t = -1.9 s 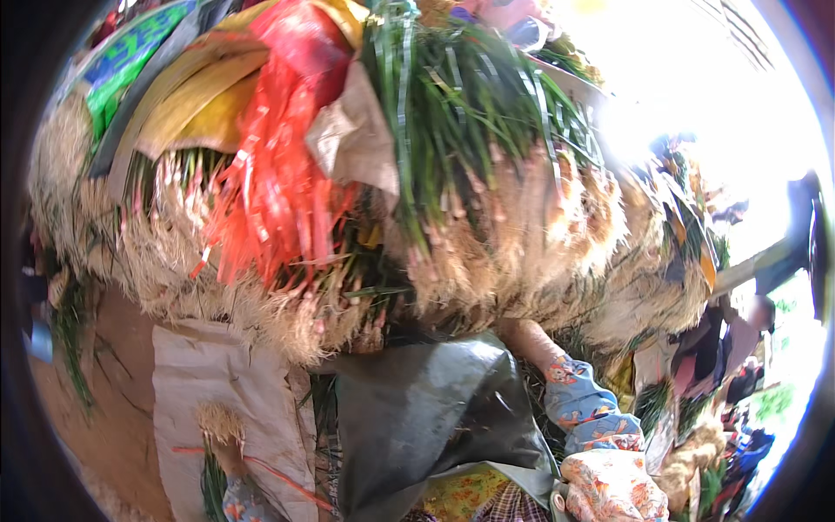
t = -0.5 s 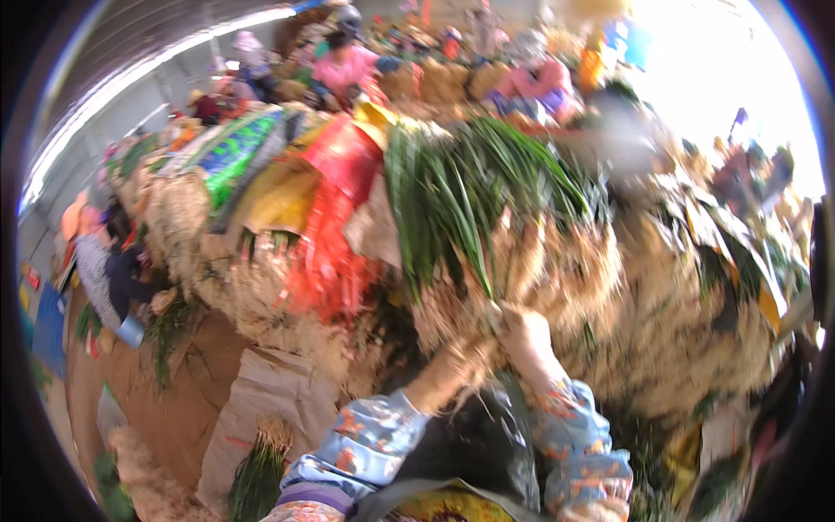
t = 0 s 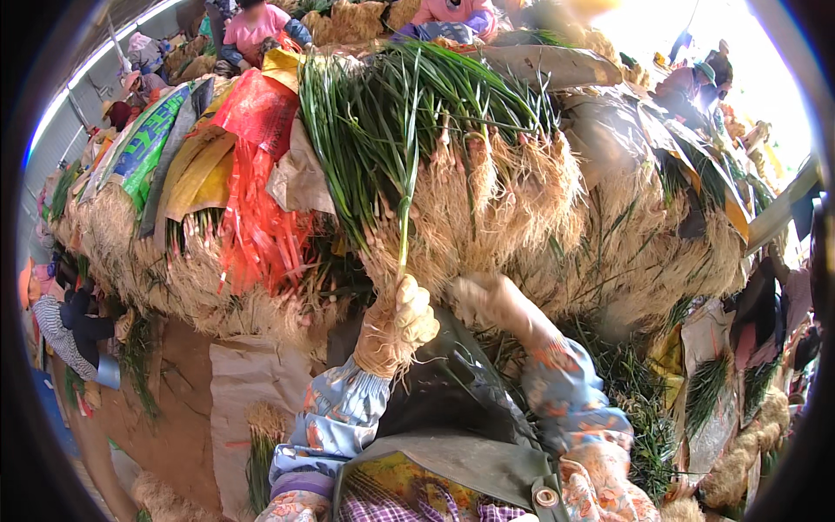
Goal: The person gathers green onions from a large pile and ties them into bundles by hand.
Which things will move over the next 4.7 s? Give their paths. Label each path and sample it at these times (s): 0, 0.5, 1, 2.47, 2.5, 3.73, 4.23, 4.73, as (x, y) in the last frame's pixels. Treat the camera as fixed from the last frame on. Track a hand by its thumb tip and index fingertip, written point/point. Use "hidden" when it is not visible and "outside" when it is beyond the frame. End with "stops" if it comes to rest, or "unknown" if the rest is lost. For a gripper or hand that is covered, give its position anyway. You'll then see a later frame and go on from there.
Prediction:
untied bunch of green onions: (403, 248) (416, 254) (383, 222) (448, 254) (453, 253) (322, 84) (275, 129) (312, 207)
large clump of loose green onions: (378, 170) (378, 170) (378, 170) (378, 170) (378, 170) (434, 112) (400, 165) (400, 165)
left hand: (392, 278)/(399, 299) (400, 301)/(414, 329) (419, 248)/(443, 248) (454, 295)/(453, 308) (454, 300)/(453, 314) (365, 123)/(357, 104) (299, 139)/(302, 130) (347, 236)/(366, 239)
right hand: (458, 283)/(454, 300) (447, 262)/(443, 257) (475, 138)/(492, 144) (455, 288)/(464, 287) (456, 292)/(463, 290) (438, 145)/(442, 139) (525, 158)/(531, 159) (477, 159)/(474, 166)

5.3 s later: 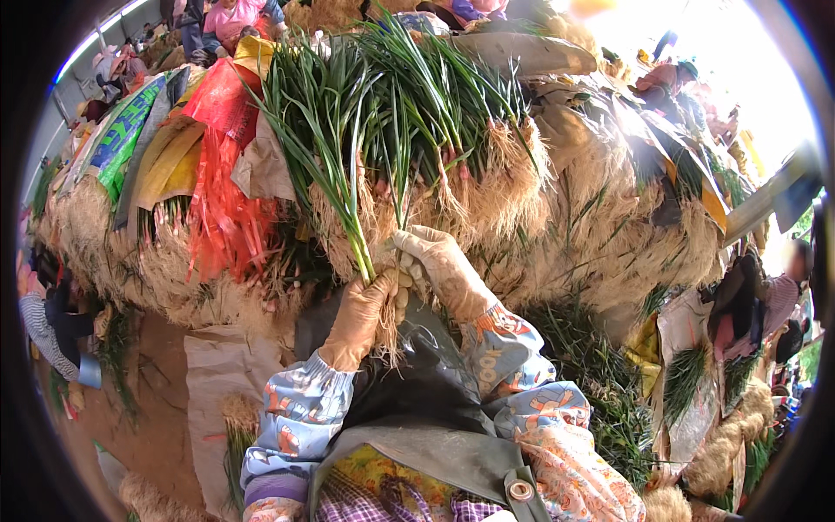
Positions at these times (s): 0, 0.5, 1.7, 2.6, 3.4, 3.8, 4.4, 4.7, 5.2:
untied bunch of green onions: (356, 241) (279, 220) (302, 246) (298, 260) (338, 264) (347, 278) (344, 281) (304, 293) (317, 252)
left hand: (391, 269)/(401, 280) (339, 250)/(362, 253) (365, 256)/(382, 272) (368, 270)/(380, 290) (394, 279)/(402, 291) (386, 292)/(404, 306) (384, 300)/(401, 309) (315, 339)/(344, 351) (386, 267)/(396, 263)
right hand: (397, 235)/(389, 247) (457, 278)/(467, 280) (455, 263)/(456, 263) (417, 176)/(428, 176) (432, 229)/(429, 238) (429, 272)/(415, 277) (394, 266)/(402, 279) (445, 264)/(450, 268) (414, 206)/(418, 209)

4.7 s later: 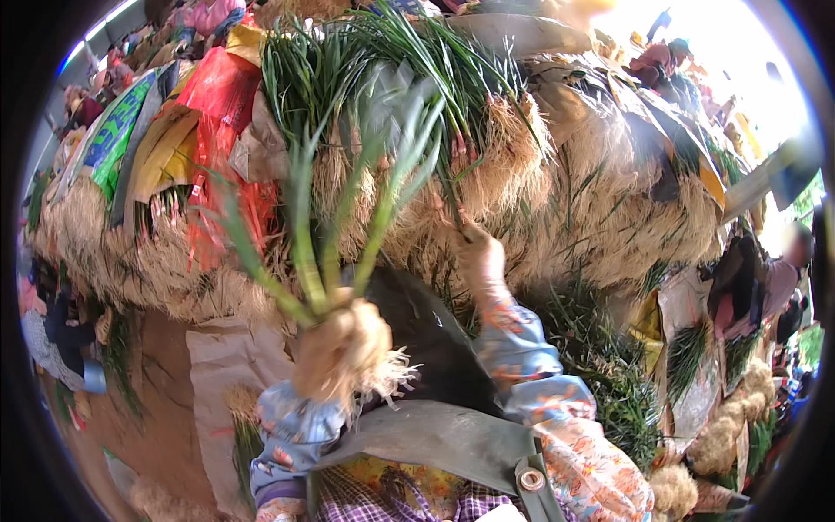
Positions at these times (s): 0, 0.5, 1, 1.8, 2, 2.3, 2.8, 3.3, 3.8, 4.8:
untied bunch of green onions: (313, 268) (322, 230) (327, 223) (358, 241) (361, 252) (359, 247) (362, 254) (347, 262) (315, 271) (336, 272)
left hand: (325, 314)/(355, 326) (393, 243)/(403, 239) (388, 235)/(390, 233) (410, 272)/(426, 275) (419, 274)/(427, 283) (411, 273)/(420, 292) (417, 280)/(416, 287) (377, 287)/(387, 302) (325, 336)/(344, 344) (397, 288)/(397, 295)
right hand: (451, 240)/(456, 245) (419, 182)/(423, 185) (408, 201)/(408, 209) (449, 171)/(463, 174) (432, 238)/(438, 243) (460, 242)/(457, 253) (431, 263)/(431, 255) (452, 304)/(449, 301) (468, 295)/(468, 291) (418, 259)/(408, 266)

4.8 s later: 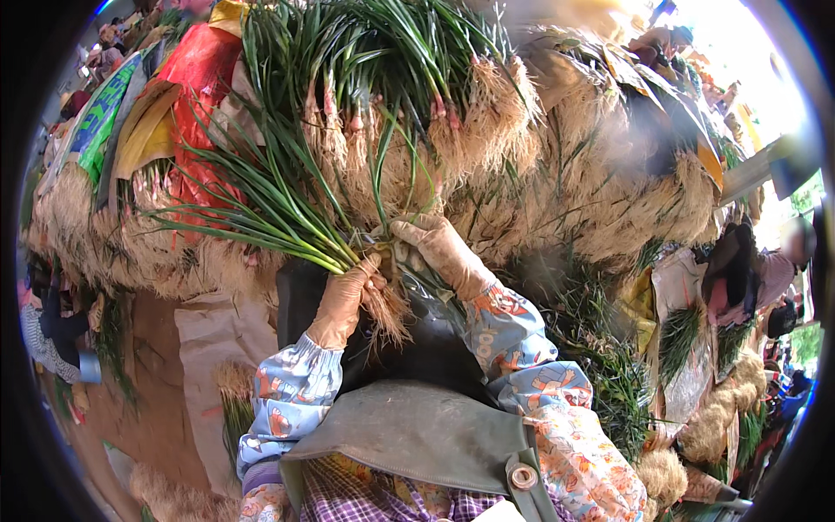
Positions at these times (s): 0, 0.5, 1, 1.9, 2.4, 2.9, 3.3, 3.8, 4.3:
untied bunch of green onions: (311, 239) (310, 244) (320, 240) (284, 217) (312, 209) (309, 212) (307, 209) (293, 169) (302, 199)
left hand: (374, 254)/(375, 262) (382, 265)/(385, 269) (376, 282)/(382, 293) (337, 250)/(354, 244) (380, 232)/(392, 237) (354, 241)/(365, 258) (358, 247)/(360, 264) (337, 202)/(366, 193) (355, 220)/(365, 236)
right hand: (394, 223)/(385, 231) (464, 259)/(477, 255) (436, 230)/(434, 238) (484, 267)/(489, 263) (396, 184)/(400, 183) (439, 226)/(442, 227) (383, 247)/(378, 246) (424, 98)/(443, 102) (370, 174)/(361, 197)

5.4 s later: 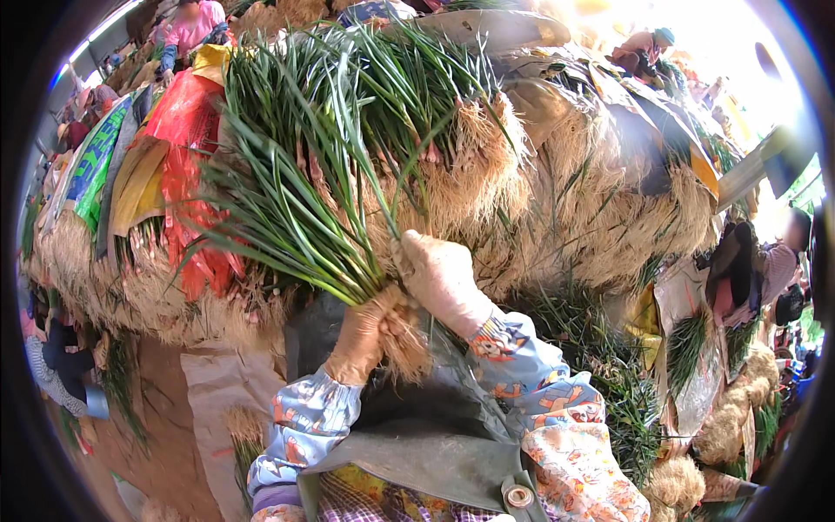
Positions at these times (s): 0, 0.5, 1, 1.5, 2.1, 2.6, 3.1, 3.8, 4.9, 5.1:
untied bunch of green onions: (333, 261) (314, 274) (314, 282) (318, 282) (300, 222) (327, 228) (314, 253) (304, 263) (324, 251) (289, 262)
left hand: (394, 286)/(397, 294) (348, 305)/(359, 311) (339, 315)/(355, 324) (361, 314)/(378, 326) (346, 263)/(372, 243) (383, 258)/(393, 266) (371, 278)/(381, 285) (335, 302)/(348, 314) (375, 293)/(383, 295) (336, 317)/(349, 320)
right hand: (400, 247)/(408, 250) (424, 311)/(429, 308) (366, 302)/(348, 295) (385, 311)/(374, 289) (441, 137)/(454, 142) (423, 215)/(421, 219) (387, 232)/(403, 245) (365, 243)/(353, 257) (395, 245)/(398, 247) (457, 235)/(452, 240)

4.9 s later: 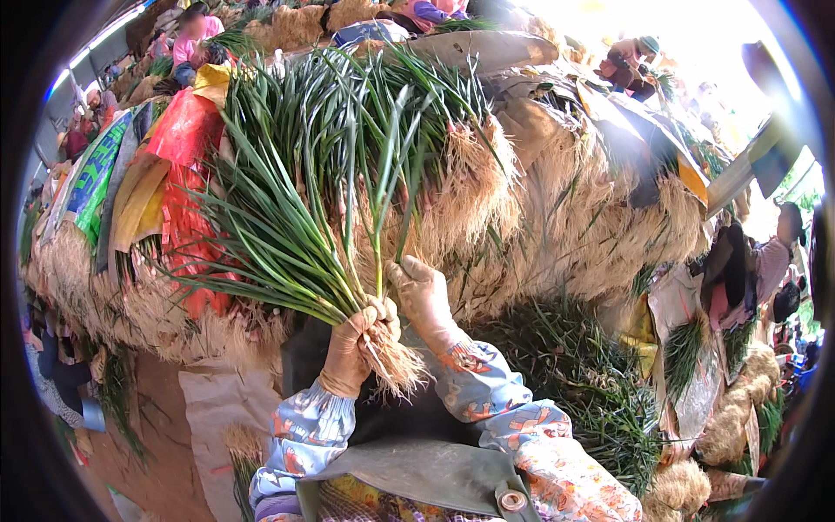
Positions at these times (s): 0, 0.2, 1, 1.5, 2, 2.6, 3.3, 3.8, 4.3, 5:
untied bunch of green onions: (320, 274) (287, 285) (318, 281) (187, 290) (210, 307) (221, 306) (256, 282) (285, 286) (268, 303) (221, 305)
left hand: (369, 313)/(377, 315) (333, 336)/(345, 339) (374, 317)/(386, 315) (222, 386)/(242, 348) (249, 344)/(262, 292) (279, 335)/(292, 301) (325, 327)/(332, 305) (336, 313)/(348, 306) (294, 348)/(308, 345) (262, 346)/(280, 299)
right hand: (387, 266)/(390, 268) (447, 254)/(442, 260) (393, 250)/(383, 263) (420, 281)/(416, 282) (335, 183)/(354, 175) (328, 176)/(340, 180) (409, 157)/(427, 166) (341, 268)/(346, 271) (347, 293)/(337, 305) (367, 288)/(372, 275)

